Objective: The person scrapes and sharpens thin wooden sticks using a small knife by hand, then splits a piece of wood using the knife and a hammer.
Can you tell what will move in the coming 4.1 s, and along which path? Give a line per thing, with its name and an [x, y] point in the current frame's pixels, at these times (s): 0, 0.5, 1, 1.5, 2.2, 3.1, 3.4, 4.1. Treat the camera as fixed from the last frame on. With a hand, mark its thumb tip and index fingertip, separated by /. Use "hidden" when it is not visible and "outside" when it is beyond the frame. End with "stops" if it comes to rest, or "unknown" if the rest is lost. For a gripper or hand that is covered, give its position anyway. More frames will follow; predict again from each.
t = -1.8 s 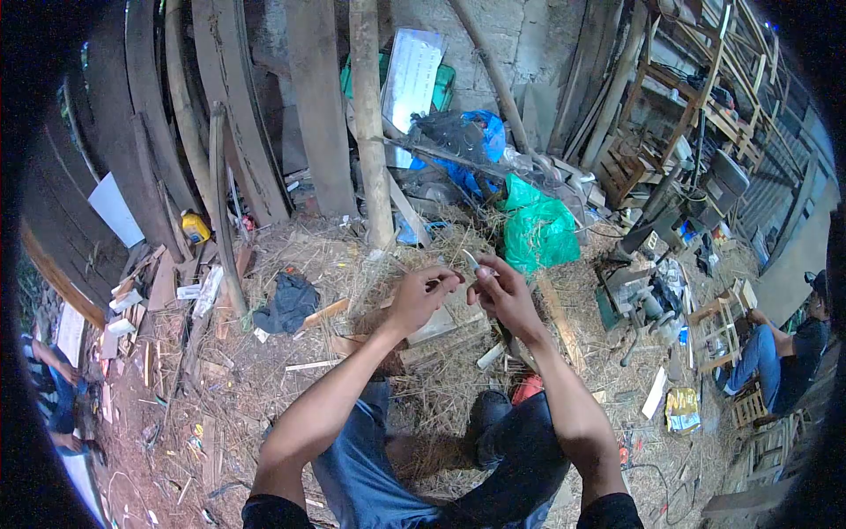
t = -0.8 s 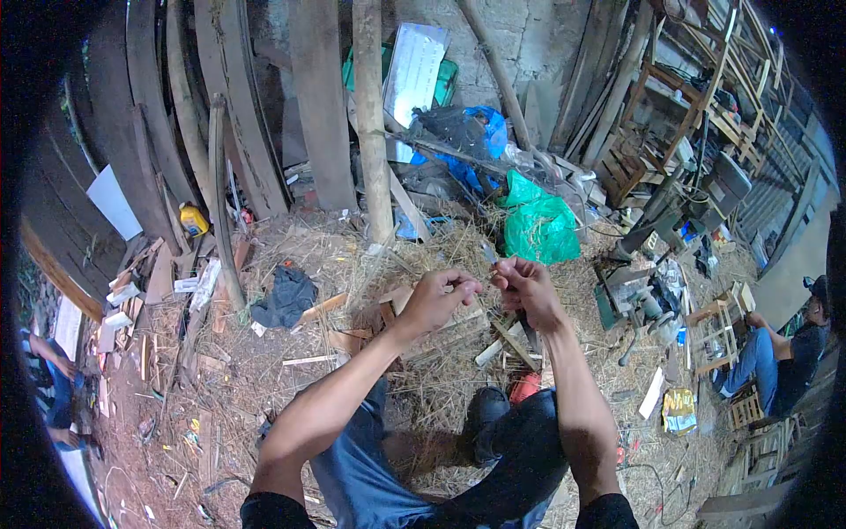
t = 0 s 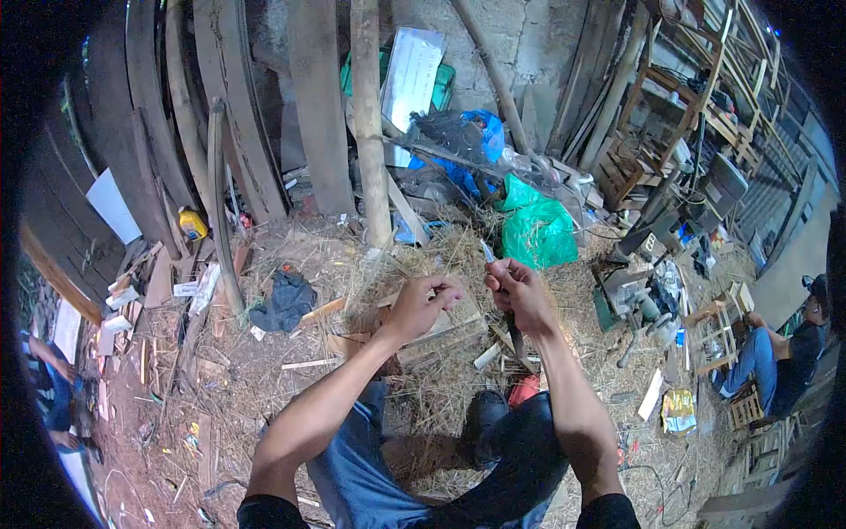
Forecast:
small knife with dark handle: [501, 283] [499, 279] [495, 279] [517, 288] [490, 284] [520, 289] [486, 293] [502, 293]
right hand: [495, 265]/[492, 274] [495, 259]/[492, 269] [493, 259]/[485, 264] [518, 255]/[512, 259] [483, 266]/[481, 273] [514, 258]/[511, 269] [483, 277]/[481, 287] [497, 273]/[493, 280]

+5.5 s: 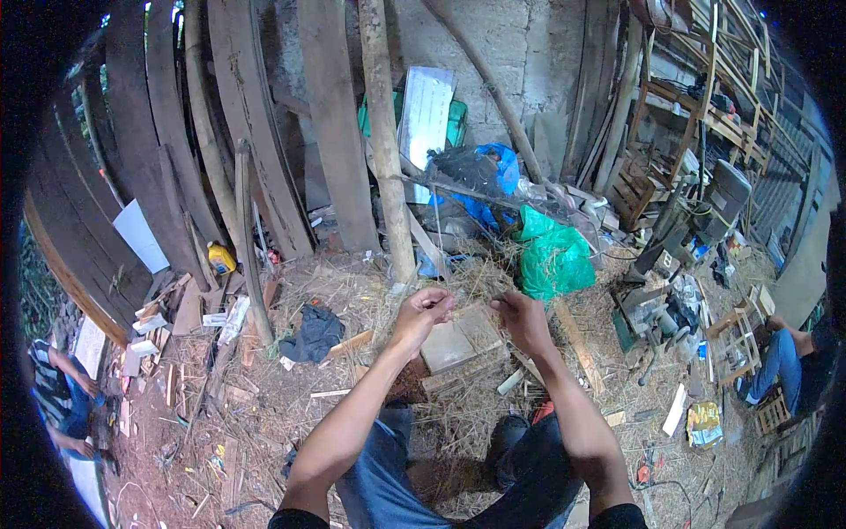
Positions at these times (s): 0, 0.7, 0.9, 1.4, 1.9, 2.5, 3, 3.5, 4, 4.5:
small knife with dark handle: [509, 315] [497, 319] [514, 316] [527, 316] [495, 318] [510, 314] [501, 316] [528, 316] [501, 318] [505, 319]
thin wooden stick: [439, 251] [400, 258] [400, 272] [402, 281] [429, 285] [474, 310] [480, 307] [486, 317] [471, 309] [476, 313]
left hand: [450, 299]/[450, 296] [438, 288]/[438, 287] [414, 277]/[417, 277] [400, 272]/[401, 271] [429, 282]/[429, 279] [469, 315]/[470, 310] [477, 311]/[477, 308] [482, 319]/[482, 320] [470, 312]/[469, 313] [474, 319]/[474, 321]
right hand: [498, 303]/[499, 306] [484, 318]/[486, 313] [507, 315]/[505, 307] [522, 314]/[523, 309] [484, 319]/[482, 309] [506, 293]/[497, 291] [495, 299]/[492, 305] [520, 290]/[519, 300] [494, 304]/[487, 301] [500, 300]/[496, 311]

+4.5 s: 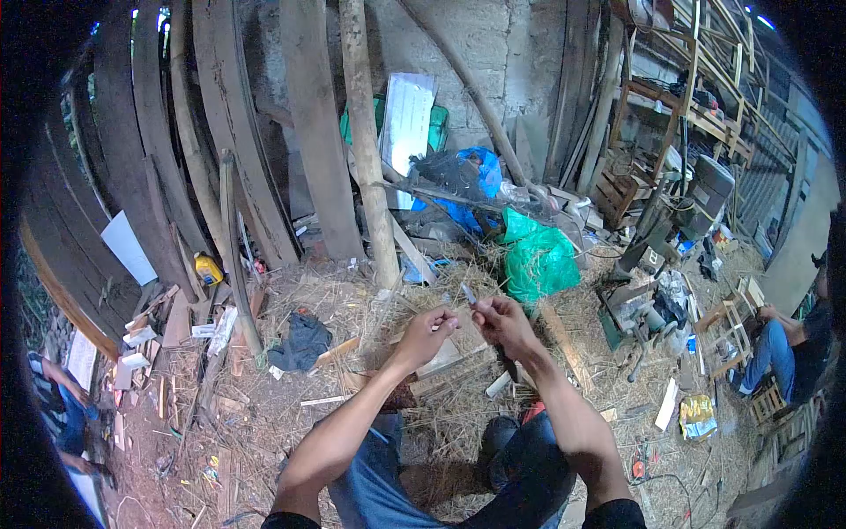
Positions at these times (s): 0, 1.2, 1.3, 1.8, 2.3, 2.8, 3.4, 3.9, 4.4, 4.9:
small knife with dark handle: [486, 321] [550, 332] [536, 321] [514, 318] [536, 318] [497, 321] [503, 320] [536, 325] [538, 311] [484, 327]
thin wooden stick: [457, 316] [423, 314] [427, 312] [456, 308] [498, 278] [421, 288] [472, 313] [461, 318] [458, 322] [466, 325]
left hand: [455, 322]/[456, 324] [419, 311]/[418, 310] [423, 307]/[422, 306] [445, 323]/[445, 318] [403, 289]/[405, 288] [406, 278]/[414, 278] [464, 318]/[466, 313] [457, 324]/[457, 318] [455, 326]/[456, 320] [459, 327]/[463, 326]
right hand: [480, 303]/[478, 313] [549, 289]/[544, 293] [525, 297]/[523, 299] [498, 294]/[496, 297] [534, 285]/[529, 287] [492, 306]/[491, 309] [500, 290]/[492, 298] [535, 286]/[525, 290] [542, 275]/[538, 278] [477, 313]/[478, 325]

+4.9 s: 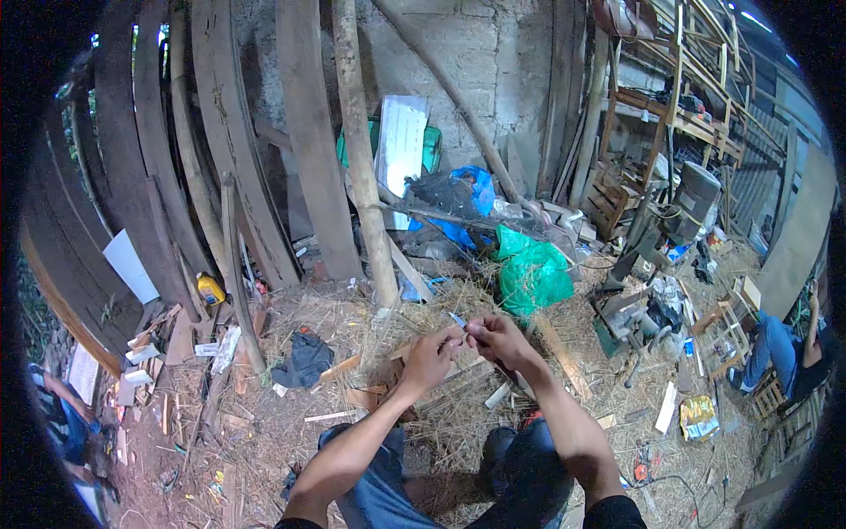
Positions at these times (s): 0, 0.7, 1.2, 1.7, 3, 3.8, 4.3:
small knife with dark handle: [477, 339] [528, 333] [491, 323] [477, 381] [485, 387] [501, 374] [495, 375]
thin wooden stick: [460, 337] [436, 335] [458, 333] [453, 379] [458, 382] stops
left hand: [454, 340]/[458, 338] [437, 337]/[439, 339] [456, 341]/[460, 339] [457, 382]/[459, 386] [457, 387]/[459, 382] [455, 388]/[455, 384] [457, 388]/[452, 378]
right hand: [470, 326]/[471, 337] [525, 300]/[518, 303] [484, 309]/[485, 323] [469, 368]/[467, 382] [475, 367]/[471, 384] [489, 344]/[483, 354] [490, 348]/[484, 357]

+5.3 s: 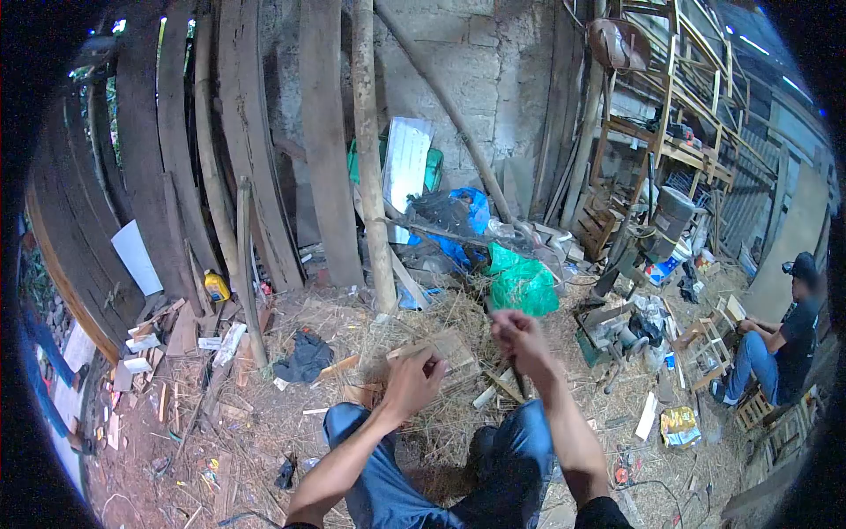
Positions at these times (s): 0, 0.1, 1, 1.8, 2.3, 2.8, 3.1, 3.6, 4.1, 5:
small knife with dark handle: [506, 346] [484, 355] [558, 322] [478, 327] [482, 335] [492, 299] [489, 319] [467, 327] [465, 335] [483, 348]
thin wooden stick: [440, 362] [452, 349] [400, 383] [389, 273] [388, 293] [444, 321] [435, 325] [407, 345] [419, 344] [418, 360]
left hand: [444, 363]/[438, 362] [454, 353]/[448, 352] [405, 369]/[405, 375] [438, 304]/[441, 303] [449, 311]/[452, 310] [439, 323]/[447, 326] [429, 322]/[438, 324] [426, 332]/[430, 321] [434, 332]/[437, 333] [440, 356]/[444, 358]
right hand: [500, 314]/[494, 325] [471, 335]/[469, 346] [557, 285]/[554, 294] [474, 304]/[463, 314] [462, 307]/[463, 305] [468, 285]/[471, 290] [476, 299]/[474, 296] [456, 304]/[454, 310] [452, 317]/[453, 321] [470, 321]/[468, 326]

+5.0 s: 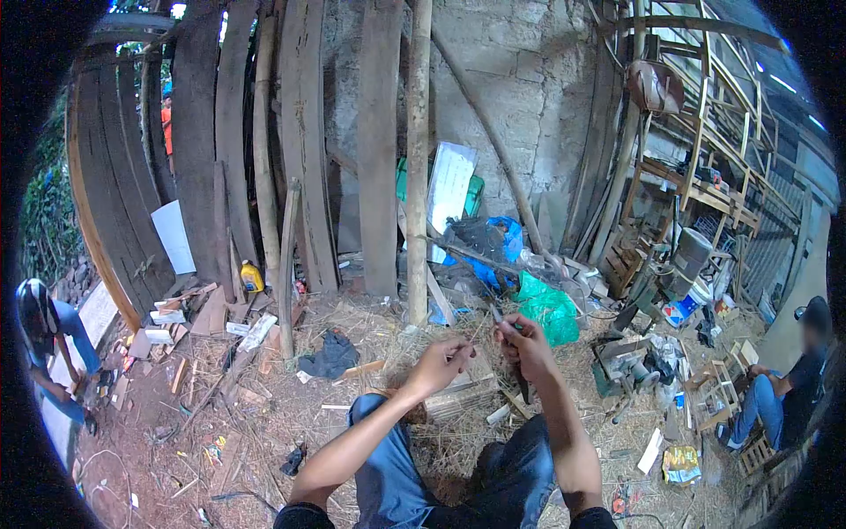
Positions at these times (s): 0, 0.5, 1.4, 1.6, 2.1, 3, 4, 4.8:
small knife with dark handle: [510, 349] [510, 352] [545, 348] [505, 352] [507, 362] [502, 355] [509, 350] [509, 355]
thin wooden stick: [453, 354] [442, 361] [423, 375] [435, 366] [442, 368] [432, 370] [443, 361] [463, 353]
left hand: [473, 352]/[476, 355] [460, 357]/[462, 350] [442, 366]/[441, 362] [454, 357]/[454, 353] [459, 365]/[462, 355] [455, 362]/[455, 355] [448, 359]/[451, 356] [467, 362]/[470, 365]
right hand: [503, 324]/[500, 329] [504, 324]/[503, 334] [541, 311]/[534, 310] [498, 329]/[493, 331] [493, 330]/[494, 342] [498, 324]/[492, 331] [504, 323]/[499, 328] [499, 328]/[495, 337]

